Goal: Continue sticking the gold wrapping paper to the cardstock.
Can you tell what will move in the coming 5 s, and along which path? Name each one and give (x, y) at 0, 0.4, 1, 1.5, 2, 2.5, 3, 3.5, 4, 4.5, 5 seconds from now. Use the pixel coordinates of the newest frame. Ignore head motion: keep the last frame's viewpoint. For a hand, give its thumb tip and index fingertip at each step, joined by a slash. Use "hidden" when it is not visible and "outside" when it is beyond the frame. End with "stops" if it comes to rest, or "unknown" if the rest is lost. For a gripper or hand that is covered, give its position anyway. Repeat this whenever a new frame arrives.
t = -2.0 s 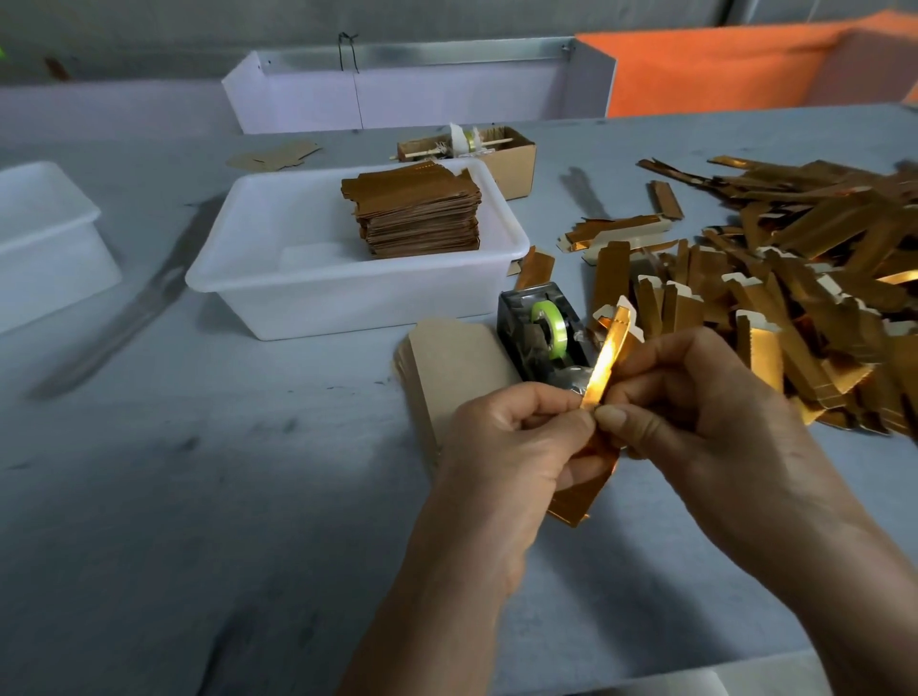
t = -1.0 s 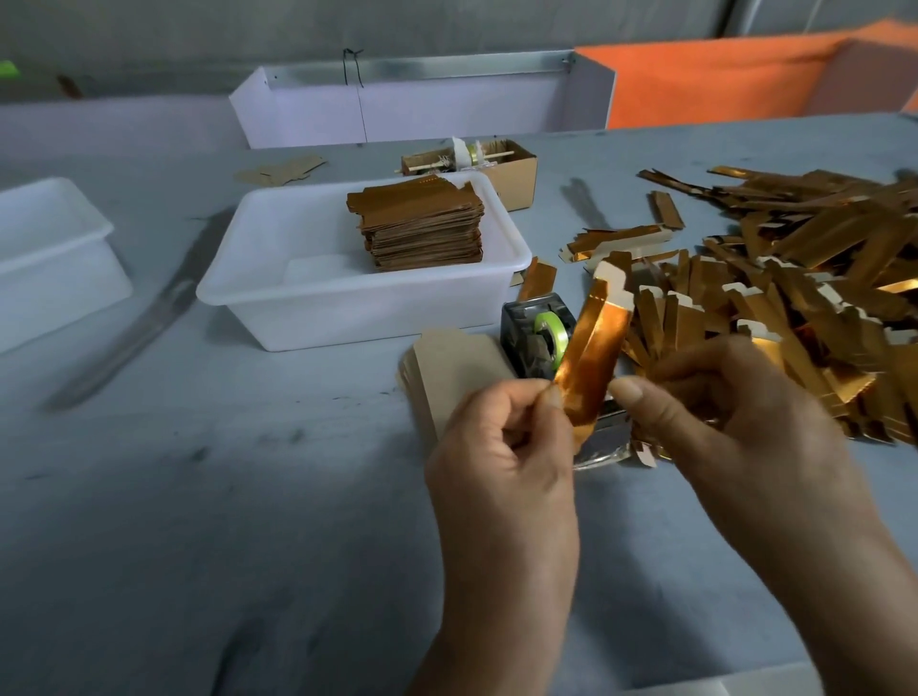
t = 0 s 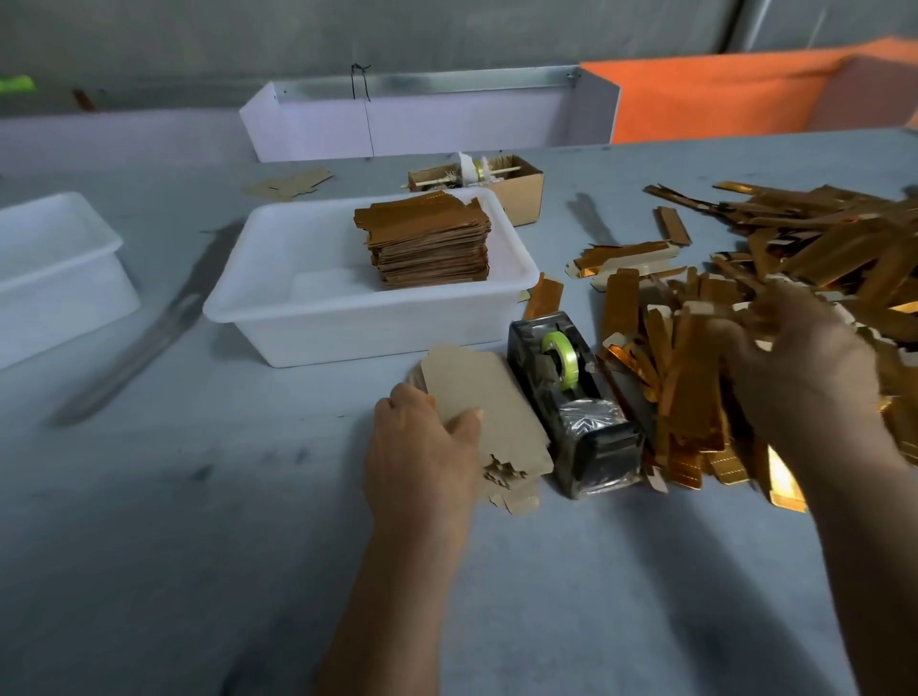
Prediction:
gold foil card sleeve: (482, 406) (474, 406) (505, 399) (531, 426) (539, 449) (545, 469) (586, 499) (593, 426) (634, 481) (526, 448) (565, 452)
left hand: (477, 397)/(429, 401) (447, 406)/(433, 408) (471, 391)/(475, 405) (554, 428)/(522, 402) (548, 442)/(528, 408) (562, 423)/(572, 447) (575, 465)/(567, 456) (550, 500)/(542, 466) (581, 473)/(578, 462) (490, 435)/(506, 445) (529, 435)/(546, 444)
right hand: (710, 315)/(745, 289) (672, 368)/(669, 345) (555, 411)/(573, 360) (579, 455)/(568, 458) (567, 461)/(564, 449) (564, 453)/(538, 435) (581, 464)/(555, 455) (560, 440)/(558, 444) (612, 411)/(591, 442) (631, 377)/(626, 387) (588, 406)/(592, 429)

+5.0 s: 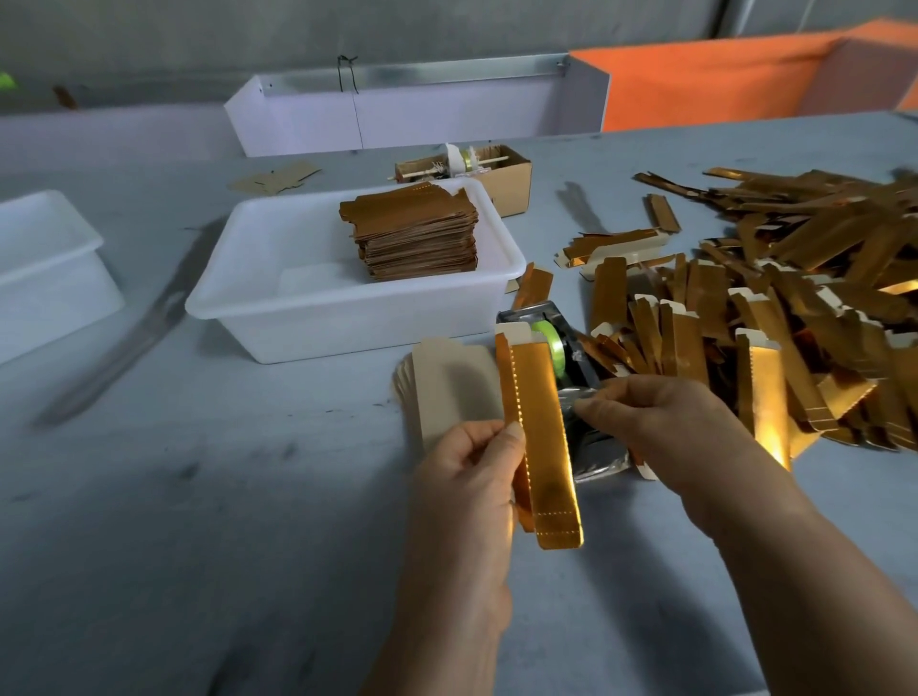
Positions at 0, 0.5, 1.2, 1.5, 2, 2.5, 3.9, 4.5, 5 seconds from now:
gold foil card sleeve: (539, 438) (565, 433) (588, 418) (595, 411) (591, 438) (597, 450) (612, 421) (707, 303) (732, 334)
left hand: (514, 424)/(532, 433) (534, 417)/(555, 424) (568, 401)/(580, 409) (568, 397)/(580, 398) (572, 414)/(585, 426) (583, 424)/(599, 422) (581, 417)/(571, 385) (453, 389)/(418, 385) (441, 400)/(428, 415)
right hand: (574, 394)/(579, 417) (600, 377)/(580, 396) (594, 428)/(595, 448) (607, 442)/(606, 441) (643, 450)/(596, 428) (588, 429)/(613, 378) (603, 449)/(599, 438) (701, 279)/(705, 257) (660, 368)/(656, 345)

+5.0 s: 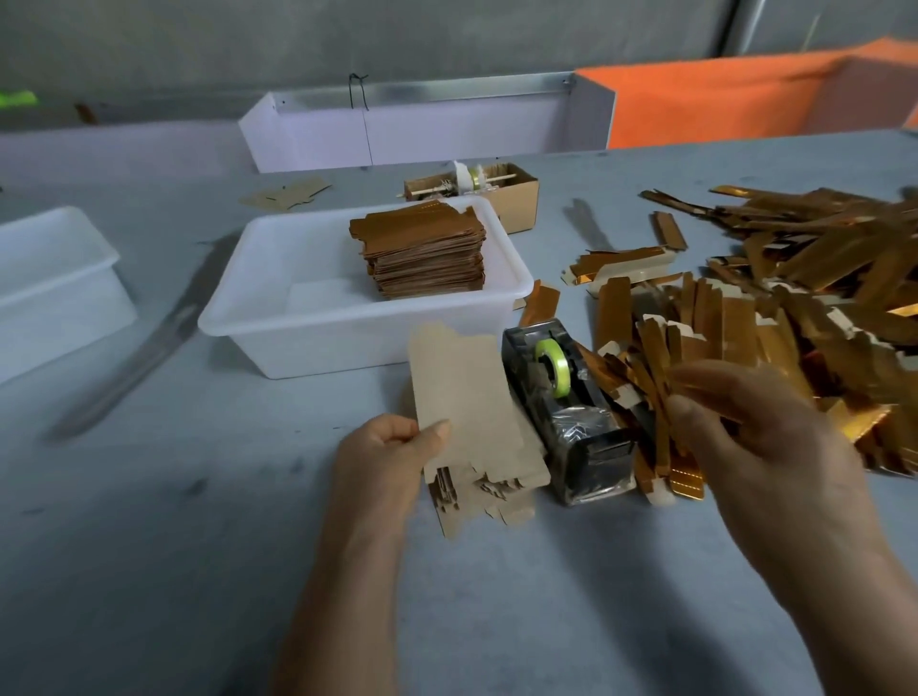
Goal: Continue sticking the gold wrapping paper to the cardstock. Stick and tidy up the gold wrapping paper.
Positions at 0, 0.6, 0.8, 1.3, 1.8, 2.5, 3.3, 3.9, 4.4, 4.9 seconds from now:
gold foil card sleeve: (470, 402) (531, 433) (528, 466) (541, 471) (545, 477) (557, 505) (603, 460) (644, 541) (521, 465) (561, 469)
left hand: (448, 419)/(435, 434) (541, 452)/(524, 422) (548, 465)/(533, 424) (572, 471)/(544, 432) (570, 459)/(554, 440) (572, 470)/(592, 482) (568, 512)/(581, 489) (610, 511)/(606, 500) (503, 447)/(523, 453) (539, 455)/(552, 460)
right hand: (669, 393)/(664, 370) (589, 468)/(562, 433) (589, 490)/(566, 460) (575, 483)/(583, 473) (570, 487)/(594, 460) (582, 494)/(589, 446) (585, 452)/(558, 443) (619, 431)/(620, 475) (613, 392)/(612, 408) (580, 414)/(580, 437)

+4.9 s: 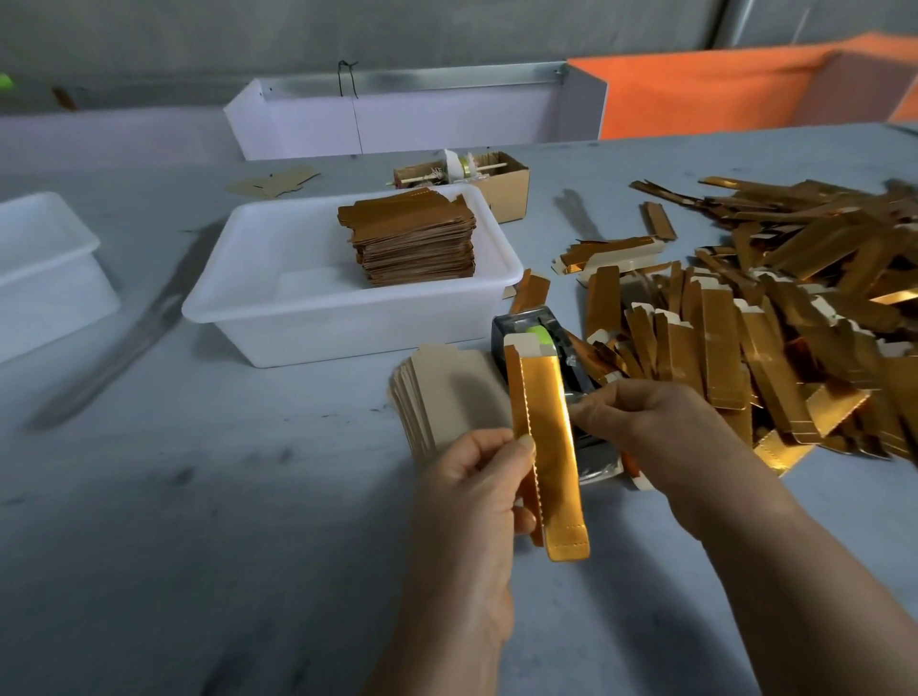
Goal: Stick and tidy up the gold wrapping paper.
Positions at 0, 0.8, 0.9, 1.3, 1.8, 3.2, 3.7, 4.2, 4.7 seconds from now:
gold foil card sleeve: (546, 448) (566, 435) (575, 429) (576, 423) (578, 423) (597, 409) (619, 430) (612, 454) hidden
left hand: (527, 440)/(540, 444) (549, 419)/(560, 430) (556, 410)/(568, 420) (559, 402)/(570, 409) (560, 410)/(570, 419) (572, 427)/(597, 447) (585, 437)/(610, 446) (529, 425)/(537, 435) (478, 415)/(459, 401)
right hand: (568, 399)/(568, 422) (590, 426)/(593, 449) (592, 431)/(592, 452) (592, 436)/(587, 461) (655, 429)/(638, 435) (567, 443)/(604, 401) (598, 452)/(593, 432) (609, 428)/(598, 396) (634, 356)/(641, 311)

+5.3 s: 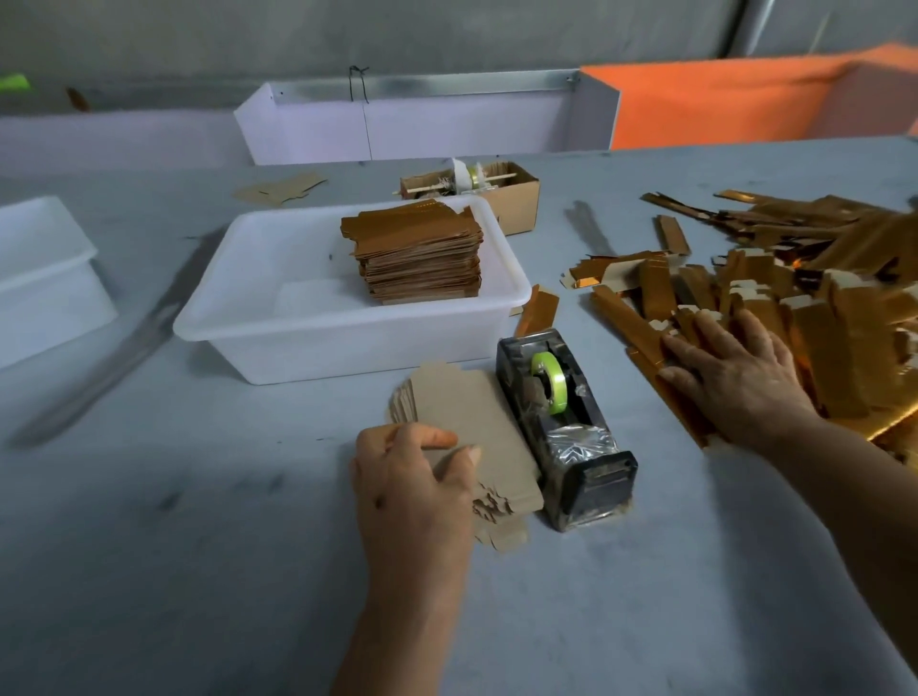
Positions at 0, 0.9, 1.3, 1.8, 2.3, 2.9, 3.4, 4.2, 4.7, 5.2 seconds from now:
gold foil card sleeve: (479, 422) (522, 424) (547, 530) (554, 514) (557, 520) (545, 517) (595, 544) (650, 500) (611, 552) (549, 478)
pile of gold foil sleeves: (796, 316) (816, 343) stops
left hand: (476, 439)/(458, 437) (533, 446)/(522, 457) (564, 503)/(552, 451) (569, 505)/(558, 466) (561, 494)/(554, 472) (567, 476)/(587, 500) (582, 518)/(573, 523) (666, 606)/(646, 538) (584, 527)/(603, 550) (526, 472)/(546, 489)
right hand: (665, 384)/(663, 334) (576, 426)/(570, 388) (604, 499)/(574, 451) (606, 499)/(595, 497) (596, 512)/(609, 508) (550, 520)/(540, 488) (591, 511)/(565, 482) (607, 481)/(582, 494) (652, 406)/(581, 454) (577, 436)/(579, 463)

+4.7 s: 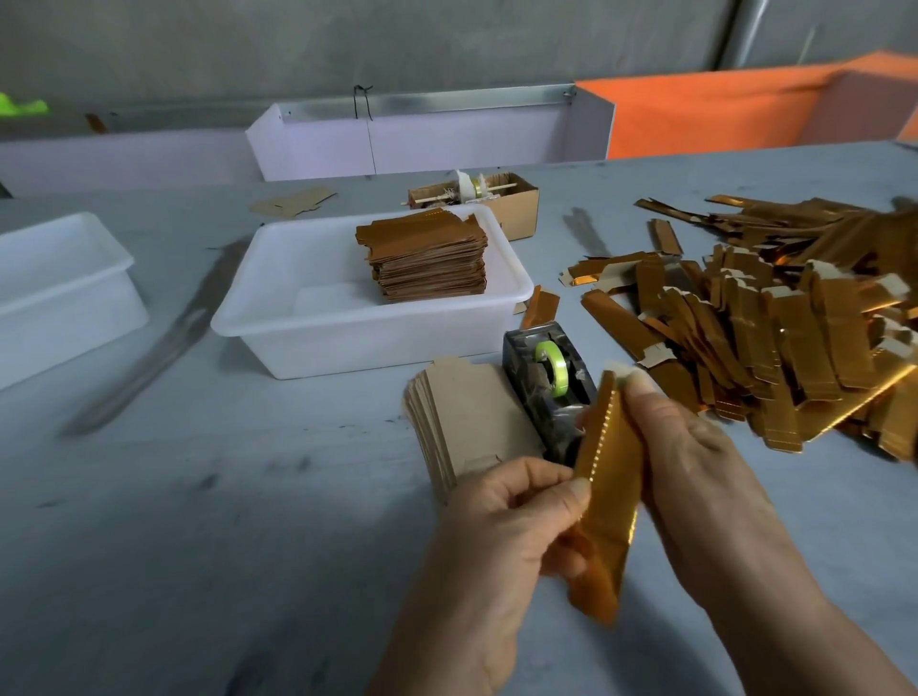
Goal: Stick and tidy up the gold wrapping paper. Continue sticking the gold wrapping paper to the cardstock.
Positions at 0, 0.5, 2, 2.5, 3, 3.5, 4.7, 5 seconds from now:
gold foil card sleeve: (607, 495) (553, 444) (604, 427) (608, 442) (610, 449) (624, 427) (611, 462) (602, 478)
left hand: (584, 483)/(600, 497) (533, 443)/(550, 455) (586, 430)/(599, 447) (592, 438)/(603, 439) (595, 443)/(618, 456) (593, 445)/(621, 474) (576, 447)/(581, 459) (576, 452)/(589, 476)
right hand: (639, 374)/(580, 419) (577, 412)/(580, 436) (613, 449)/(611, 456) (635, 457)/(587, 450) (597, 450)/(614, 351) (589, 452)/(618, 381) (592, 461)/(584, 426) (586, 471)/(579, 439)

